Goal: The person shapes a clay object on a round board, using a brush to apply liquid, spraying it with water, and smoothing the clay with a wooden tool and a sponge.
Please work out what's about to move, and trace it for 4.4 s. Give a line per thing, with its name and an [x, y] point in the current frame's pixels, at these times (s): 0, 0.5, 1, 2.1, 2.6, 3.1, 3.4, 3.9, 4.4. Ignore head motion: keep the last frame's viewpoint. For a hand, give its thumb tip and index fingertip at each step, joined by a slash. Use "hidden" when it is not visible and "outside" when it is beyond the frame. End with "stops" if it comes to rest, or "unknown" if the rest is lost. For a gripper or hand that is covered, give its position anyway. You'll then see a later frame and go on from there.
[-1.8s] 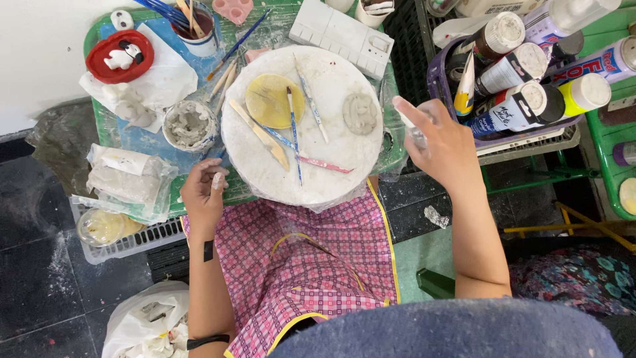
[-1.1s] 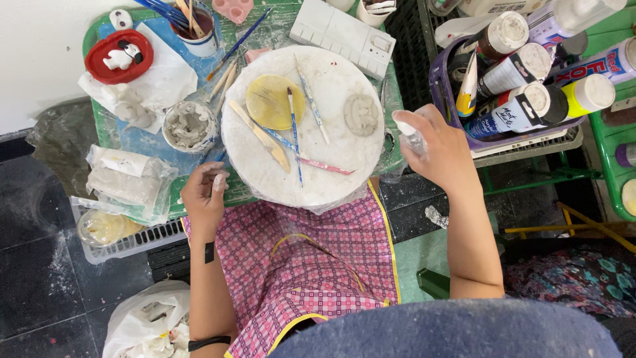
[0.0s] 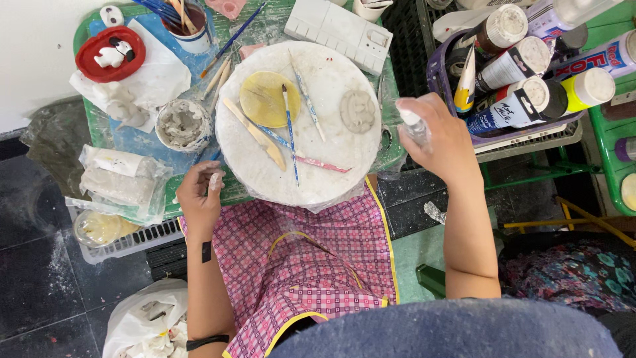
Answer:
small clear spray bottle: [416, 128] [447, 114] [350, 164] [385, 170] [382, 167] [385, 164] [408, 158] [367, 186] [360, 194]
left hand: [217, 173]/[215, 163] [217, 175]/[214, 166] [277, 208]/[260, 185] [294, 210]/[279, 185] [291, 209]/[277, 183] [291, 208]/[278, 183] [263, 192]/[245, 170] [271, 206]/[261, 188] [261, 200]/[237, 174]
right hand: [400, 127]/[403, 97] [422, 117]/[470, 84] [338, 177]/[365, 141] [372, 163]/[377, 152] [368, 163]/[375, 151] [372, 159]/[382, 146] [387, 159]/[425, 143] [356, 188]/[360, 161] [344, 190]/[357, 176]

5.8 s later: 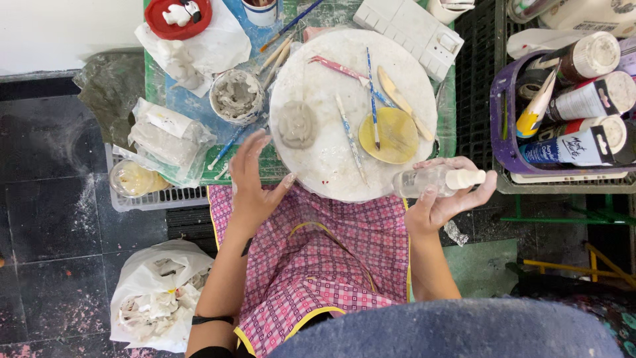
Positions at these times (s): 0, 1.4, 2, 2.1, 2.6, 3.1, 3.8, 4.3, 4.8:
small clear spray bottle: [435, 182] [417, 180] [417, 181] [417, 180] [418, 179] [418, 180] [413, 173] [421, 171] [480, 80]
round sculpted gray clay piece: [296, 124] [296, 127] [304, 131] [304, 129] [309, 135] [310, 135] [298, 118] [285, 122] [287, 134]
left hand: [294, 177]/[267, 138] [318, 153]/[276, 83] [294, 123]/[277, 86] [294, 122]/[277, 86] [296, 126]/[288, 89] [296, 121]/[292, 87] [278, 117]/[282, 96] [255, 115]/[279, 109] [254, 130]/[267, 110]
right hand: [429, 184]/[491, 175] [401, 181]/[447, 179] [401, 180]/[450, 180] [401, 180]/[449, 180] [401, 179]/[449, 179] [400, 180]/[447, 178] [392, 174]/[445, 181] [398, 168]/[444, 167] [446, 92]/[512, 64]

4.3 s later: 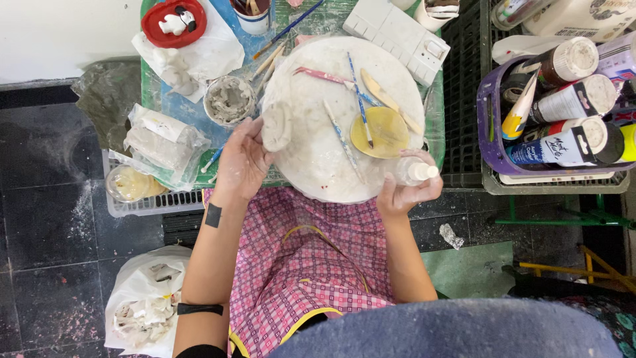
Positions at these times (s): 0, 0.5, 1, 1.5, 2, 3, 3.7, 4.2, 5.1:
small clear spray bottle: [410, 172] [463, 83] [410, 42] [414, 37] stops
round sculpted gray clay piece: [277, 126] [280, 138] [287, 139] [272, 141] [286, 146] stops
thin blue paintbrush: [360, 100] [360, 100] [360, 100] [358, 89] [355, 210] [340, 204] [340, 203] [336, 203] [342, 200]
left hand: [247, 120]/[271, 114] [246, 135]/[259, 115] [253, 136]/[269, 118] [236, 143]/[250, 123] [256, 155]/[264, 130] [259, 160]/[262, 130] stops
right hand: [389, 170]/[433, 168] [433, 95]/[495, 67] [394, 64]/[441, 17] [359, 115]/[370, 95] [333, 186]/[348, 187] [327, 185]/[340, 189] [328, 186]/[342, 190] [321, 185]/[336, 190] [330, 183]/[343, 186]

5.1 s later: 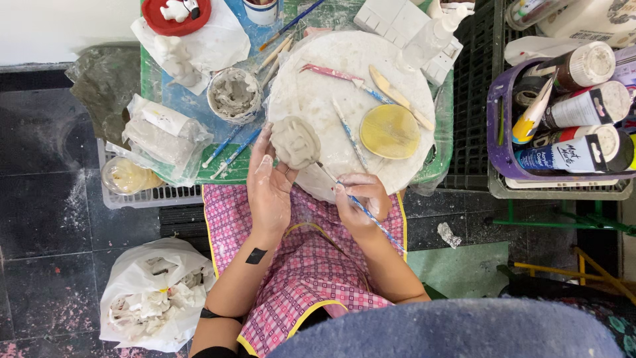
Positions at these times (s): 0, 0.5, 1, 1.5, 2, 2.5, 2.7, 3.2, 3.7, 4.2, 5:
round sculpted gray clay piece: [295, 141] [296, 144] [299, 149] [301, 152] [305, 158] [311, 162] [313, 162] [313, 160] [312, 160] [309, 158] [295, 142]
thin blue paintbrush: [359, 205] [376, 200] [367, 199] [373, 195] [380, 192] [386, 190] [392, 186] [391, 187] [393, 188] [396, 184] [370, 200]
left hand: [267, 157]/[268, 127] [256, 144]/[278, 126] [262, 144]/[283, 128] [264, 146]/[283, 129] [271, 147]/[293, 133] [280, 150]/[302, 137] [282, 150]/[304, 137] [282, 150]/[304, 136] [281, 150]/[303, 136] [276, 149]/[299, 134] [258, 142]/[279, 124]
right hand: [339, 184]/[353, 188] [351, 182]/[367, 183] [338, 189]/[349, 187] [345, 186]/[355, 182] [349, 190]/[357, 185] [353, 188]/[362, 183] [357, 185]/[366, 180] [356, 183]/[366, 178] [359, 184]/[368, 179] [364, 179]/[374, 175] [347, 184]/[357, 183]

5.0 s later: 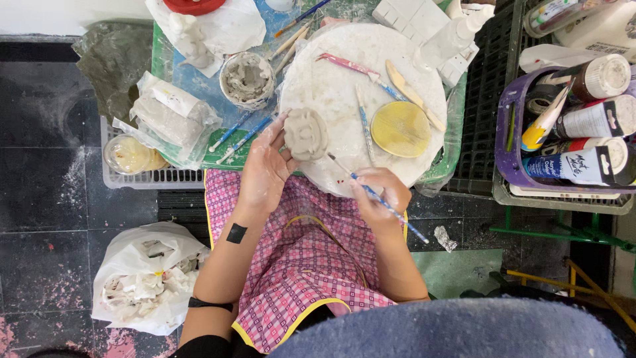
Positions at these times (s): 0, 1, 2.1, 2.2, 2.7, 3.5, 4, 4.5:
round sculpted gray clay piece: [305, 133] [305, 133] [259, 99] [247, 71] outside [240, 27] stops
thin blue paintbrush: [378, 198] [359, 202] [404, 179] [404, 177] [411, 166] [413, 155] stops
left hand: [269, 131]/[290, 114] [269, 131]/[287, 113] [217, 89]/[245, 78] [202, 57]/[234, 49] outside outside/[250, 13] outside/[251, 10] outside/[244, 6]
right hand: [354, 180]/[365, 180] [340, 181]/[348, 183] [390, 159]/[401, 158] [390, 158]/[400, 157] [396, 148]/[406, 146] [400, 142]/[408, 139] stops

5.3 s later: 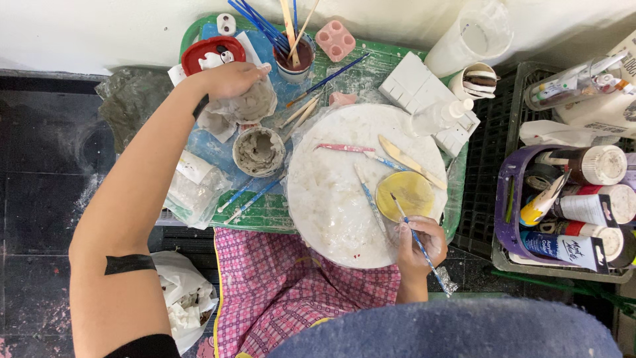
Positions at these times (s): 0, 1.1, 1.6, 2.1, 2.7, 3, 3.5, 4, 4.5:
round sculpted gray clay piece: [253, 99] [252, 97] [275, 92] [354, 117] [362, 128] [363, 125] [371, 131] stops
thin blue paintbrush: [418, 243] [417, 243] [416, 242] [415, 243] [417, 244] [416, 244] [418, 243] [427, 251] [469, 286]
left hand: [267, 67]/[260, 81] [252, 80]/[258, 78] [276, 71]/[290, 73] [358, 97]/[362, 98] [399, 104]/[374, 103] [402, 92]/[373, 99] [363, 95]/[368, 82] [358, 162]/[376, 108] [214, 222]/[217, 218]
right hand: [405, 224]/[414, 223] [404, 223]/[414, 223] [403, 223]/[412, 223] [401, 223]/[411, 223] [402, 223]/[411, 222] [402, 223]/[411, 222] [403, 223]/[412, 222] [414, 230]/[424, 230] [449, 263]/[453, 260]

